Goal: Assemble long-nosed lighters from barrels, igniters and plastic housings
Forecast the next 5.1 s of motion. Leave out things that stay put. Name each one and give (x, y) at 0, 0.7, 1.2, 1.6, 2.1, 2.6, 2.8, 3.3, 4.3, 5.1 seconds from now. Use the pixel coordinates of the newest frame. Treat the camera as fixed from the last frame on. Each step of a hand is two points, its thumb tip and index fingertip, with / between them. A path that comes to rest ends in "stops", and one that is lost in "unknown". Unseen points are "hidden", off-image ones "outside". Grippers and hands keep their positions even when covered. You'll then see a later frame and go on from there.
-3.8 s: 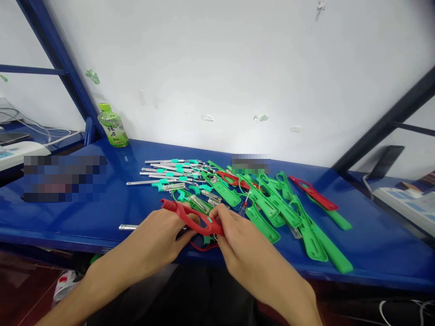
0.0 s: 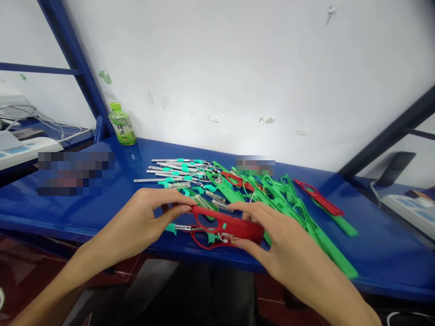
red plastic housing half: (228, 225) (222, 227) (220, 236) (221, 237) (221, 235) (223, 232) (226, 228) (237, 222) (257, 238) (252, 245)
red long-nosed lighter body with metal barrel: (212, 238) (212, 238) (209, 239) (210, 239) (210, 238) (212, 232) (214, 227) (225, 224) (242, 239) (240, 251)
left hand: (193, 205)/(199, 207) (185, 217)/(195, 216) (188, 227)/(195, 231) (188, 226)/(196, 233) (185, 227)/(191, 234) (188, 212)/(197, 216) (189, 208)/(200, 211) (189, 203)/(198, 202) (190, 223)/(205, 223) (188, 237)/(192, 257)
right hand: (237, 237)/(227, 209) (237, 236)/(228, 225) (236, 245)/(228, 236) (235, 245)/(227, 231) (236, 243)/(228, 239) (233, 248)/(236, 243) (229, 236)/(238, 250) (240, 230)/(252, 251) (256, 227)/(256, 252) (252, 244)/(258, 243)

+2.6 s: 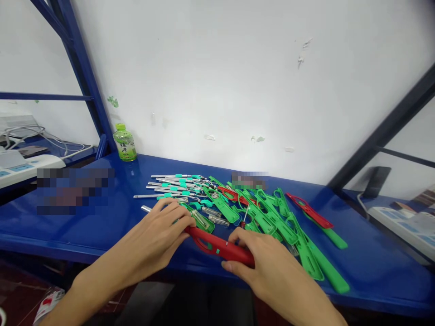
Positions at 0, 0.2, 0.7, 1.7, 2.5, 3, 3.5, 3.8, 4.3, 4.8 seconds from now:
red plastic housing half: (219, 247) (222, 242) (232, 236) (249, 251) (245, 258) (243, 256) (224, 241) (228, 239) (254, 207) (260, 203)
red long-nosed lighter body with metal barrel: (209, 246) (210, 242) (220, 238) (235, 252) (233, 263) (232, 260) (213, 242) (212, 236) (241, 199) (247, 193)
left hand: (186, 228)/(194, 232) (187, 224)/(197, 226) (187, 218)/(195, 217) (189, 238)/(201, 238) (186, 252)/(190, 272) (189, 248)/(198, 259) (180, 228)/(196, 224) (181, 218)/(195, 214) (179, 221)/(200, 217) (185, 229)/(206, 228)
right hand: (229, 264)/(232, 258) (224, 251)/(234, 265) (234, 244)/(247, 265) (248, 240)/(249, 265) (245, 257)/(252, 257) (240, 250)/(255, 267) (223, 243)/(226, 260) (243, 280)/(214, 214) (257, 222)/(254, 193) (263, 221)/(261, 189)

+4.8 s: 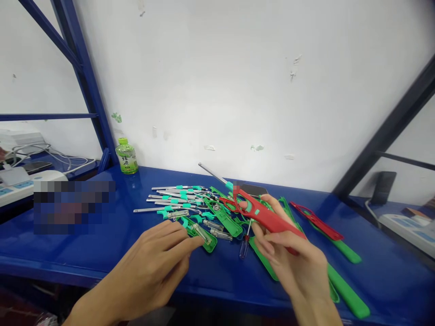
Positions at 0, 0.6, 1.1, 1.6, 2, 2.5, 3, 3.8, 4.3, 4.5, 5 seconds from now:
red plastic housing half: (264, 216) (263, 214) (221, 254) (213, 252) (210, 246) (207, 247) (209, 248) (215, 278) (207, 269) stops
red long-nosed lighter body with metal barrel: (249, 206) (249, 206) (208, 251) (202, 249) (196, 243) (194, 245) (196, 249) (197, 275) (192, 266) stops
small screwdriver with purple and red handle: (246, 239) (246, 239) (246, 239) (246, 239) (246, 239) (246, 239) (246, 239) (249, 238) (268, 222) (291, 228) (238, 258)
left hand: (186, 246)/(208, 244) (187, 248)/(209, 247) (200, 250)/(212, 236) (187, 244)/(204, 241) (198, 250)/(206, 226) (205, 252)/(208, 225) (199, 253)/(207, 238) (197, 288)/(220, 272) (170, 225)/(173, 228) (174, 225)/(173, 233) (173, 223)/(170, 231)
right hand: (267, 236)/(263, 201) (267, 236)/(260, 206) (210, 276)/(200, 237) (213, 266)/(208, 240) (217, 270)/(203, 258) (216, 257)/(204, 234) (220, 258)/(210, 228) (237, 234)/(243, 247) (269, 218)/(269, 218) (283, 217)/(279, 229) (226, 275)/(226, 262)

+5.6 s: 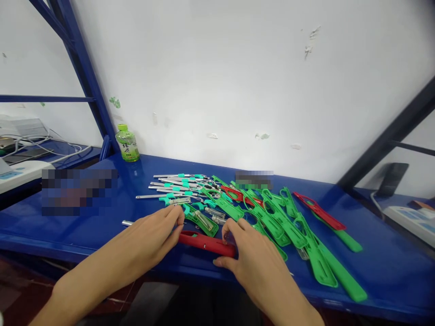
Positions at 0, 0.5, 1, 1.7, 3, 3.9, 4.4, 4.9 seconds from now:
small screwdriver with purple and red handle: (232, 239) (257, 226) (256, 236) (262, 227) (261, 225) (262, 220) (257, 221) (251, 216)
tiny metal screw: hidden hidden (194, 227) (208, 235) (209, 229) hidden hidden hidden
left hand: (178, 228)/(181, 231) (189, 224)/(182, 232) (198, 221)/(195, 225) (205, 232)/(201, 235) (213, 231)/(205, 227) unknown
right hand: (223, 259)/(223, 241) (234, 212)/(246, 239) (263, 208)/(259, 230) (279, 203)/(266, 221) (283, 207)/(261, 224) (238, 231)/(239, 192) (250, 224)/(238, 199) (245, 219)/(235, 197)

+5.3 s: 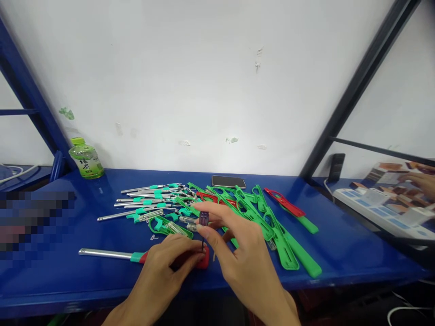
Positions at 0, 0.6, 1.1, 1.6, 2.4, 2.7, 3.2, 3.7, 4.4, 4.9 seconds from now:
small screwdriver with purple and red handle: (203, 225) (203, 228) (205, 227) (204, 231) (203, 232) (203, 233) (207, 227) (209, 226) (208, 229) (213, 228)
left hand: (198, 252)/(205, 255) (200, 253)/(205, 258) (197, 249)/(205, 251) (198, 264)/(203, 272) (198, 260)/(206, 265) (197, 257)/(205, 262) (198, 253)/(205, 258) (197, 255)/(198, 268) (197, 278)/(210, 253) (206, 270)/(208, 263)
right hand: (203, 230)/(190, 210) (203, 230)/(188, 211) (206, 234)/(192, 216) (204, 236)/(190, 216) (203, 236)/(190, 218) (205, 236)/(189, 218) (209, 228)/(196, 210) (210, 222)/(200, 203) (205, 232)/(196, 215) (203, 233)/(202, 218)

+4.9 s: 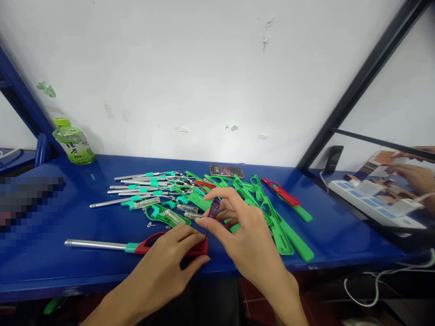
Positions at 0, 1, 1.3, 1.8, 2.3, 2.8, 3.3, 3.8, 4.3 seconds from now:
right hand: (202, 221)/(201, 206) (216, 210)/(198, 197) (207, 211)/(189, 199) (211, 209)/(195, 195) (210, 210)/(196, 198) (213, 206)/(198, 197) (208, 214)/(199, 210) (209, 213)/(192, 202) (211, 212)/(205, 209)

